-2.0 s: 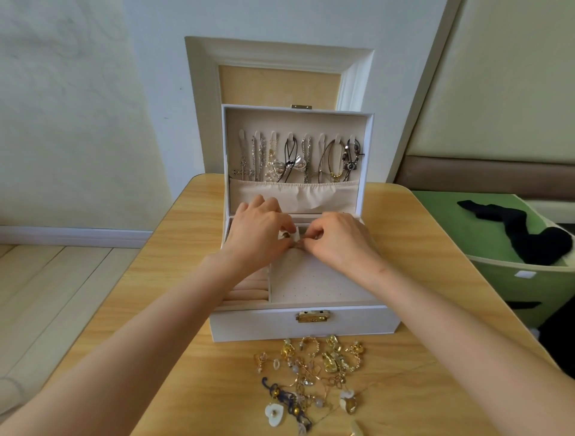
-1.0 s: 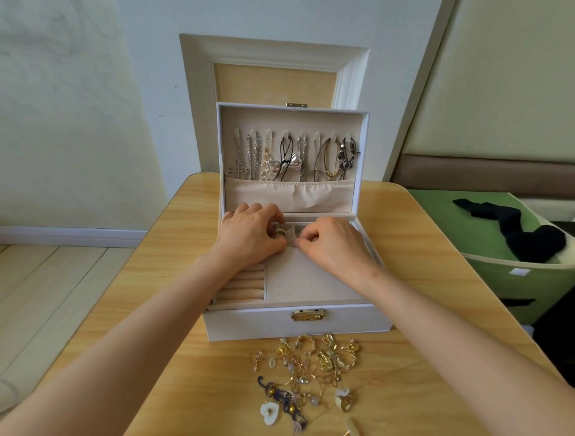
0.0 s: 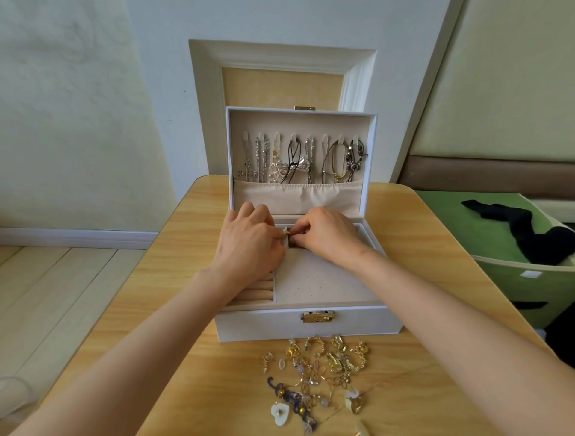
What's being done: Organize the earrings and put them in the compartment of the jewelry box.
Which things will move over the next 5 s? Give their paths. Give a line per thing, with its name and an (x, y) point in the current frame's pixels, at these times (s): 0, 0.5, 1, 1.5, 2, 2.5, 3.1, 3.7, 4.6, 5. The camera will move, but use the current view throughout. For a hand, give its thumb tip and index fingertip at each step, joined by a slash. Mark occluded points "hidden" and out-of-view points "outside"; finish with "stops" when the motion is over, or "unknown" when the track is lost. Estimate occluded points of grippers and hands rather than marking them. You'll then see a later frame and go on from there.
gold and white hoop earring: (353, 401) (353, 401) (353, 401) (353, 401) (353, 401) (354, 401) (336, 338) (290, 229) (291, 233) (290, 235)
left hand: (274, 249)/(274, 250) (278, 242)/(273, 249) (276, 237)/(266, 231) (270, 242)/(272, 240) (287, 268)/(297, 261) (284, 303)/(296, 298) (338, 351)/(347, 323) (289, 224)/(285, 220) (287, 231)/(284, 227) (285, 231)/(283, 226)
right hand: (287, 236)/(285, 233) (290, 227)/(287, 226) (294, 225)/(286, 224) (300, 222)/(289, 222) (315, 275)/(308, 272) (354, 414)/(330, 400) (338, 352)/(341, 332) (290, 227)/(291, 228) (299, 236)/(289, 231) (299, 235)/(286, 230)

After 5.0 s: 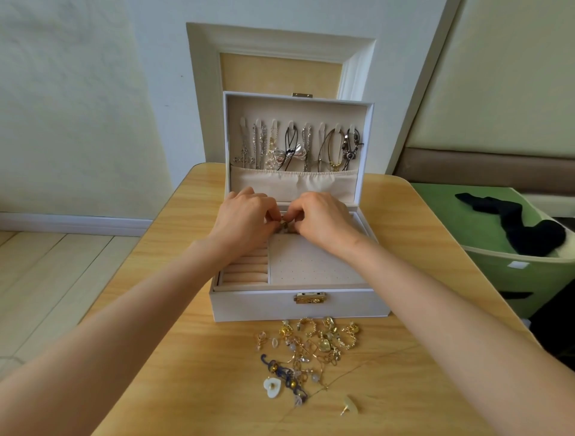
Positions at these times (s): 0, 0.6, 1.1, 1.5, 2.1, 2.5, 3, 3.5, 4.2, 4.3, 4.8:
twisted gold hoop earring: (346, 339) (346, 339) (346, 339) (346, 339) (346, 339) (346, 339) (346, 339) (346, 339) (345, 347) (346, 341) (337, 266)
twisted gold hoop earring: (306, 325) (306, 325) (306, 325) (306, 325) (306, 325) (306, 325) (306, 325) (306, 325) (303, 285) (302, 279) (299, 247)
left hand: (280, 217)/(278, 212) (275, 220)/(275, 216) (271, 213)/(276, 205) (258, 237)/(275, 234) (257, 244)/(279, 224) (260, 245)/(274, 234) (260, 243)/(276, 230) (271, 250)/(280, 232) (309, 339)/(300, 338) (312, 339)/(302, 341) (306, 247)/(301, 252)
right hand: (294, 221)/(281, 217) (300, 226)/(286, 229) (304, 216)/(291, 218) (308, 226)/(283, 227) (306, 221)/(284, 219) (303, 224)/(283, 224) (301, 227)/(281, 227) (299, 225)/(285, 219) (341, 355)/(350, 350) (344, 351)/(352, 346) (340, 270)/(339, 265)

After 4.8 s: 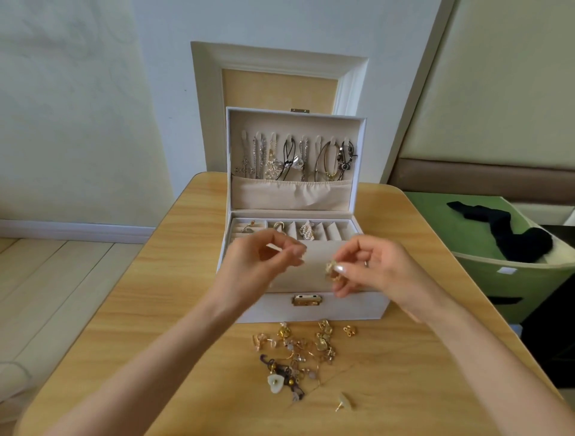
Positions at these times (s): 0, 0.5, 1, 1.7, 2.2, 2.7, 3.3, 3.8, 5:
twisted gold hoop earring: (332, 270) (297, 215) (291, 218) (295, 223) (294, 216) (298, 215) (285, 224) (285, 226) (297, 220)
twisted gold hoop earring: (296, 252) (274, 221) (270, 225) (269, 226) (271, 226) (270, 226) (270, 226) (268, 227) (275, 208)
left hand: (303, 252)/(298, 257) (271, 213)/(270, 222) (267, 217)/(267, 227) (268, 217)/(267, 226) (268, 219)/(268, 228) (269, 218)/(267, 228) (270, 218)/(268, 228) (268, 218)/(267, 227) (276, 201)/(274, 213)
right hand: (335, 273)/(334, 268) (300, 214)/(296, 213) (297, 212)/(290, 213) (302, 219)/(295, 218) (296, 222)/(288, 216) (300, 224)/(288, 213) (290, 226)/(280, 216) (285, 226)/(283, 222) (299, 224)/(297, 215)

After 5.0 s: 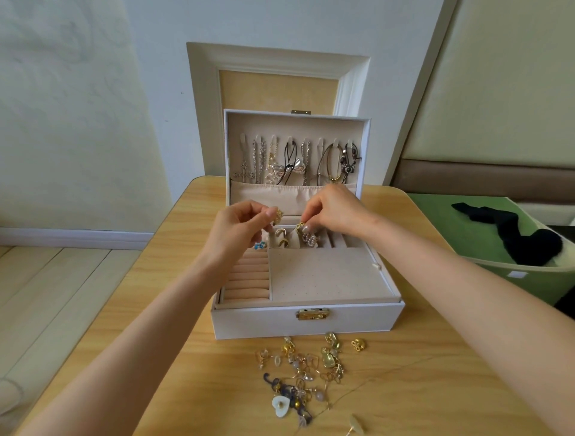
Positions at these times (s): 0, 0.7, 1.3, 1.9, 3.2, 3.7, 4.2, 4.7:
twisted gold hoop earring: (300, 227) (300, 233) (298, 240) stops
twisted gold hoop earring: (277, 216) (288, 213) (302, 221) (299, 235) (303, 239) stops
grey jewelry box inner cover: (325, 273) (325, 273) (325, 273) (325, 273) (332, 276) (340, 258) (295, 226) (211, 275)
left hand: (277, 208)/(276, 220) (286, 206)/(284, 219) (298, 220)/(298, 222) (297, 233)/(295, 226) (279, 320)/(293, 293) (297, 345)/(315, 301) (278, 352)/(299, 291) (318, 342)/(319, 327)
right hand: (301, 231)/(299, 222) (297, 231)/(294, 221) (305, 230)/(305, 219) (307, 238)/(300, 231) (363, 260)/(377, 264) (392, 236)/(381, 231) (381, 250)/(367, 228) (377, 258)/(368, 249)

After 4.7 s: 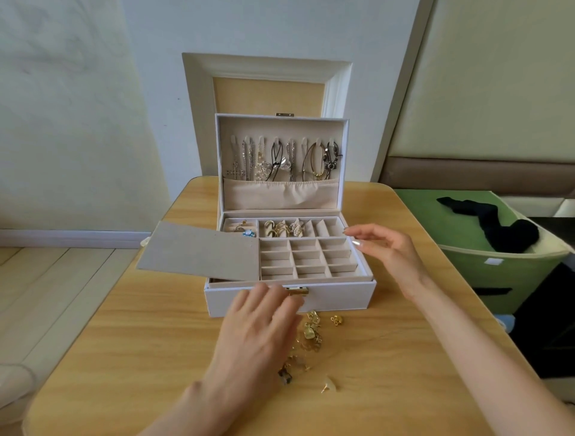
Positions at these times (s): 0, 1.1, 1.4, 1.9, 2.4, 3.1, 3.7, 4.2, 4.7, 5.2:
pink and gold earring: (310, 333) (298, 303) (301, 302) (297, 252) (275, 229) (270, 243) stops
pink and gold earring: (313, 317) (315, 322) (317, 317) (324, 257) (289, 233) (281, 244) stops
left hand: (298, 314)/(298, 302) (296, 301)/(297, 306) (294, 299)/(306, 295) (293, 245)/(301, 253) (277, 229)/(270, 232) (275, 234)/(282, 234) (275, 228)/(273, 222) (247, 285)/(238, 285) (254, 353)/(250, 332) (260, 357)/(248, 338)
right hand: (354, 244)/(346, 236) (315, 314)/(305, 303) (318, 315)/(315, 312) (324, 257)/(312, 245) (288, 234)/(290, 231) (276, 247)/(273, 241) (281, 229)/(281, 227) (285, 303)/(281, 303) (270, 328)/(257, 319) (268, 331)/(270, 326)

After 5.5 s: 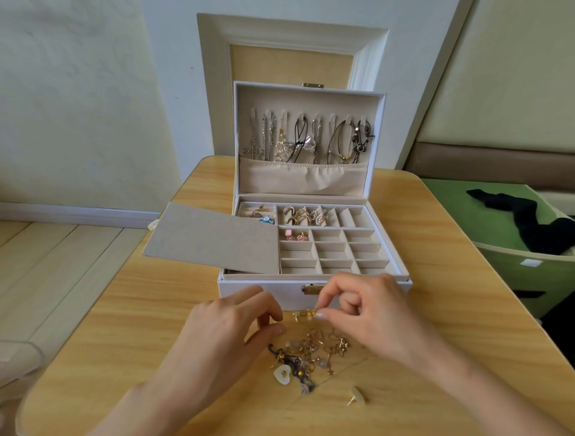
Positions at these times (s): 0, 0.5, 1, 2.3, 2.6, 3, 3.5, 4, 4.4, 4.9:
gold flower stud earring: (312, 314) (344, 337) (361, 337) (400, 328) (404, 332) (397, 338) (383, 342) (379, 307) (350, 223) (333, 231)
gold flower stud earring: (363, 321) (363, 321) (363, 321) (363, 321) hidden hidden hidden (344, 258) (323, 223) (322, 232)
left hand: (284, 326)/(276, 327) (311, 352)/(307, 340) (287, 359)/(284, 347) (306, 314)/(310, 316) (340, 356)/(359, 340) (352, 346)/(363, 334) (375, 330)/(367, 326) (350, 260)/(352, 261) (320, 224)/(325, 223) (324, 231)/(330, 232)
right hand: (313, 312)/(323, 314) (344, 333)/(352, 332) (363, 333)/(366, 333) (399, 336)/(389, 340) (407, 349)/(397, 340) (397, 345)/(393, 341) (380, 337)/(371, 334) (386, 312)/(379, 307) (353, 234)/(343, 211) (339, 237)/(337, 215)

